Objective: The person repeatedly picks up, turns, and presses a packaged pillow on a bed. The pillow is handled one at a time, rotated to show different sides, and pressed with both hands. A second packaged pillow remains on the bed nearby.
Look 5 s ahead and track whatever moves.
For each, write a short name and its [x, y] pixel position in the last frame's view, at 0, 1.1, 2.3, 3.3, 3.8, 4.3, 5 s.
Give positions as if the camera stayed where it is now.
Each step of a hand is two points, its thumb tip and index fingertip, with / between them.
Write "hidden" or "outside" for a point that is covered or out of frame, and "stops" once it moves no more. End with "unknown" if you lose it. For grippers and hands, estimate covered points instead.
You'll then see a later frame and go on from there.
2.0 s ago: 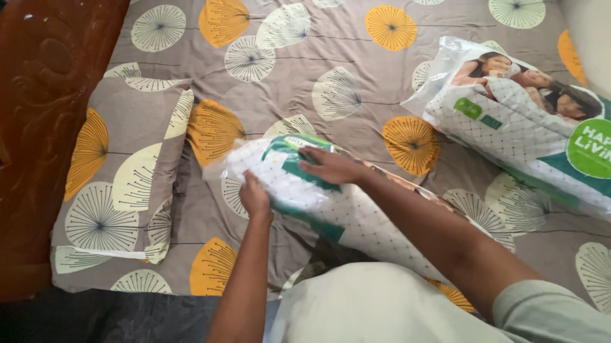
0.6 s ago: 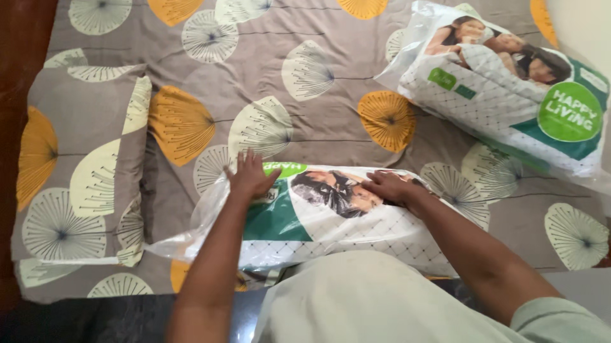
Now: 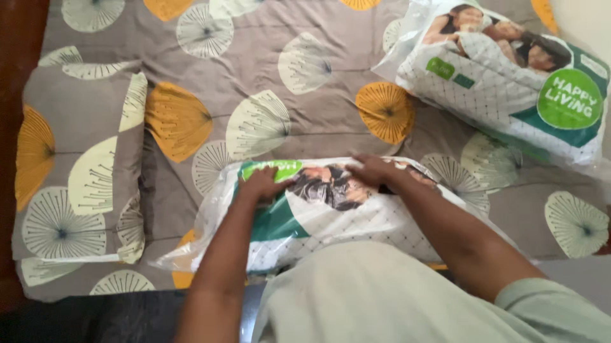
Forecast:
left hand: [292, 182]/[273, 165] [294, 182]/[276, 166] [283, 179]/[262, 166] [277, 175]/[253, 162] [293, 181]/[271, 165] [298, 175]/[274, 157] [301, 185]/[276, 164]
right hand: [344, 170]/[350, 161] [348, 175]/[350, 161] [346, 177]/[352, 162] [363, 169]/[371, 155] [344, 181]/[349, 164] [353, 174]/[360, 159] [351, 185]/[357, 166]

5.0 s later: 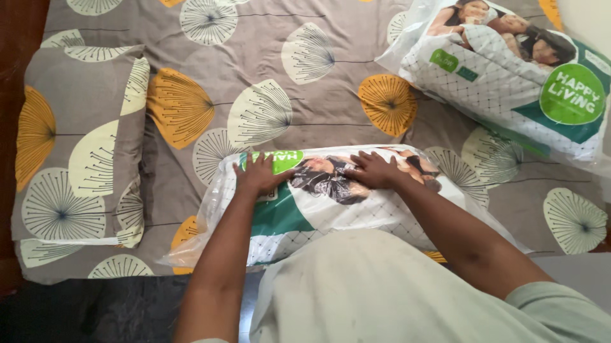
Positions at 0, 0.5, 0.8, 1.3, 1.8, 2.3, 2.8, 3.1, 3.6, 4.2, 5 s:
plastic-wrapped white and green pillow: [344, 200] [340, 201] [340, 200] [337, 198] [333, 199] [299, 146] [312, 125] [317, 123] [302, 148] [289, 108] [300, 132]
left hand: [295, 175]/[271, 154] [300, 177]/[280, 156] [312, 182]/[292, 158] [284, 176]/[263, 159] [228, 188]/[240, 191] [206, 149]/[201, 142] [223, 94]/[234, 85] [252, 115]/[272, 109] [234, 125]/[258, 115] [216, 67]/[240, 41] [260, 102]/[271, 95]
right hand: [345, 175]/[352, 156] [362, 160]/[370, 146] [357, 165]/[365, 150] [371, 163]/[380, 151] [399, 158]/[417, 167] [403, 122]/[398, 127] [375, 62]/[359, 52] [324, 67]/[329, 29] [312, 68]/[318, 45] [390, 13]/outside [337, 84]/[321, 92]

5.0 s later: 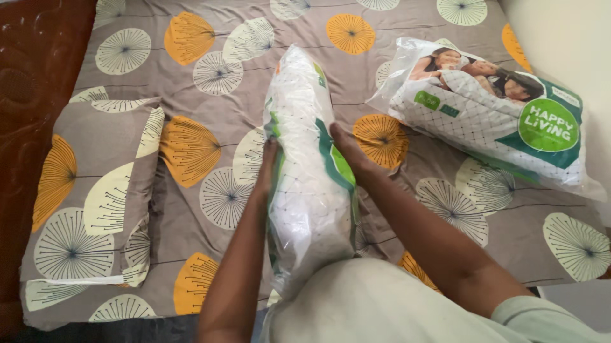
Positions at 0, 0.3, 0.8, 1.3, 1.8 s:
plastic-wrapped white and green pillow: [305, 167] [304, 166] [304, 137] [333, 152] [320, 155]
left hand: [271, 140]/[280, 136] [271, 150]/[285, 148] [270, 150]/[269, 136] [287, 168]/[298, 167] [286, 156]/[301, 161]
right hand: [337, 124]/[324, 132] [339, 136]/[324, 148] [340, 122]/[334, 118] [374, 139]/[367, 147] [342, 150]/[352, 151]

